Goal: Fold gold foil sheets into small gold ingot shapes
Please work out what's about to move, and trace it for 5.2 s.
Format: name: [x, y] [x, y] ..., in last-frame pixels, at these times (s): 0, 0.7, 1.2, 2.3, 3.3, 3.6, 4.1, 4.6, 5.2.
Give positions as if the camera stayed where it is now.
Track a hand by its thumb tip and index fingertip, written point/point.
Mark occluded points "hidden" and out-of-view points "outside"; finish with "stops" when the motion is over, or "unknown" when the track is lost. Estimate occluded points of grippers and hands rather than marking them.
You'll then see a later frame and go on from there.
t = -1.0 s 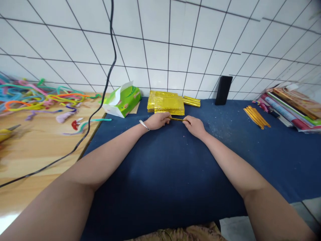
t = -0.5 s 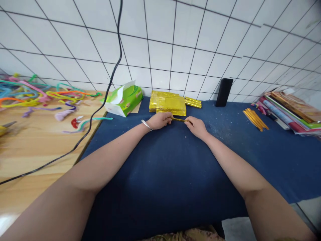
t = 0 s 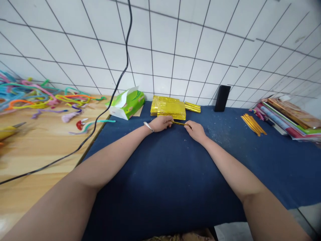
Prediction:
folded gold foil strip: [179, 123] [179, 123] [177, 122] [179, 126] [182, 127] [182, 127] [181, 127] [179, 130] [177, 125]
left hand: [171, 123]/[172, 125] [171, 123]/[171, 125] [171, 122]/[172, 122] [170, 125]/[174, 123] [178, 132]/[176, 133] [178, 131]/[177, 133] [179, 131]/[176, 133] [174, 132]/[174, 133] [170, 124]/[170, 125]
right hand: [186, 126]/[186, 126] [186, 126]/[186, 126] [186, 126]/[184, 125] [184, 129]/[183, 126] [185, 128]/[183, 124] [185, 127]/[185, 124] [187, 126]/[184, 125] [181, 132]/[180, 132] [186, 128]/[186, 129]

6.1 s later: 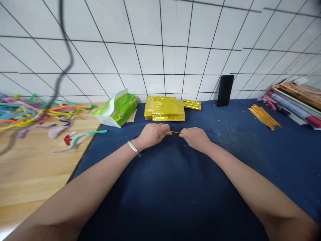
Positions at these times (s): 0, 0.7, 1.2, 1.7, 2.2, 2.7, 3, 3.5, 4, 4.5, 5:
left hand: [171, 133]/[167, 132] [166, 130]/[160, 134] [175, 138]/[171, 135] [169, 133]/[162, 132] [163, 128]/[163, 130] [164, 130]/[157, 131] [163, 129]/[160, 128] [174, 140]/[173, 140] [166, 131]/[167, 131] [165, 133]/[170, 130] [172, 137]/[173, 137]
right hand: [181, 136]/[183, 137] [182, 133]/[189, 135] [179, 138]/[186, 138] [181, 134]/[185, 134] [184, 132]/[187, 134] [183, 133]/[188, 135] [183, 134]/[188, 135] [179, 140]/[183, 140] [185, 133]/[188, 134] [184, 132]/[186, 128] [180, 137]/[183, 138]

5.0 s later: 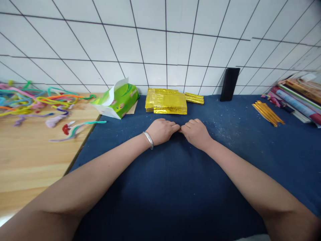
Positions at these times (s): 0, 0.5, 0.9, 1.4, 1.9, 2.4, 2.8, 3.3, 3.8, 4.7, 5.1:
folded gold foil strip: [180, 129] [176, 123] [177, 122] [176, 121] [177, 122] [179, 122] [178, 128] [177, 122] [176, 121] [175, 121] [179, 125]
left hand: [174, 130]/[175, 130] [169, 123]/[167, 122] [168, 122]/[162, 122] [165, 121]/[164, 121] [166, 121]/[165, 119] [171, 125]/[168, 124] [173, 129]/[172, 128] [162, 122]/[168, 120] [165, 121]/[160, 122] [163, 114]/[168, 115] [174, 127]/[174, 127]
right hand: [182, 130]/[185, 132] [189, 126]/[185, 124] [188, 125]/[193, 127] [188, 126]/[193, 128] [188, 125]/[192, 128] [187, 123]/[190, 116] [184, 129]/[183, 128] [189, 125]/[187, 124] [188, 125]/[193, 127] [187, 126]/[191, 127] [185, 127]/[188, 128]

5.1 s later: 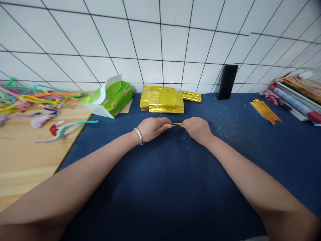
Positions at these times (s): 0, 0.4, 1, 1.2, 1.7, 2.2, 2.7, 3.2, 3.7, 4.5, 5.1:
folded gold foil strip: [176, 124] [179, 119] [176, 119] [175, 119] [177, 124] [177, 124] [178, 119] [177, 119] [177, 124] [178, 122] [170, 134]
left hand: [171, 126]/[171, 126] [175, 125]/[176, 124] [172, 126]/[172, 121] [171, 125]/[172, 119] [174, 126]/[174, 123] [177, 129]/[176, 126] [173, 124]/[176, 117] [168, 123]/[170, 117] [171, 126]/[174, 121] [174, 130]/[178, 123] [171, 125]/[179, 116]
right hand: [182, 126]/[185, 127] [177, 123]/[180, 120] [181, 121]/[182, 124] [181, 120]/[182, 124] [183, 120]/[182, 119] [180, 125]/[179, 118] [180, 124]/[179, 129] [179, 126]/[182, 132] [179, 126]/[181, 131] [181, 126]/[182, 132] [177, 133]/[177, 136]

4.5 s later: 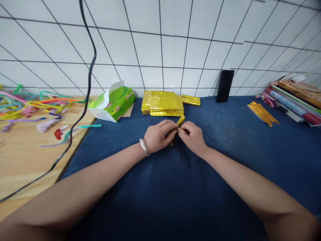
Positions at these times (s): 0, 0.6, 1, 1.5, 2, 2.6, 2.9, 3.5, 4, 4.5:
folded gold foil strip: [179, 125] [171, 137] [171, 135] [171, 136] stops
left hand: [175, 132]/[178, 126] [172, 128]/[179, 119] [170, 123]/[174, 122] [171, 122]/[174, 121] [170, 122]/[175, 120] [172, 124]/[173, 120] [172, 124]/[173, 120] [173, 124]/[174, 121] stops
right hand: [181, 129]/[182, 134] [177, 135]/[177, 139] [177, 136]/[177, 138] [176, 135]/[177, 139] [176, 136]/[177, 139] [175, 137]/[177, 139] [176, 137]/[176, 139] [178, 130]/[181, 121] [178, 130]/[178, 121] [177, 130]/[178, 122]

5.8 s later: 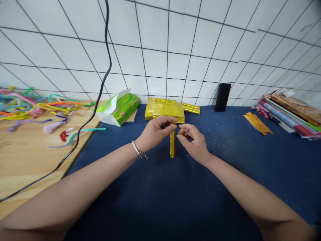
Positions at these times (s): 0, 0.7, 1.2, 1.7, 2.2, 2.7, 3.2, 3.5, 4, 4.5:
folded gold foil strip: [172, 142] [182, 126] [181, 130] [180, 130] [180, 131] [180, 134] [179, 129] stops
left hand: [176, 127]/[177, 122] [172, 128]/[169, 129] [179, 136]/[179, 141] [177, 135]/[175, 139] [178, 137]/[175, 139] [179, 139]/[179, 137] [176, 134]/[178, 129] [176, 133]/[178, 129] [175, 132]/[176, 127] [174, 131]/[176, 127]
right hand: [180, 136]/[181, 127] [189, 127]/[190, 122] [184, 131]/[185, 125] [184, 131]/[187, 123] [186, 132]/[185, 125] [187, 132]/[182, 129] [186, 130]/[188, 129] stops

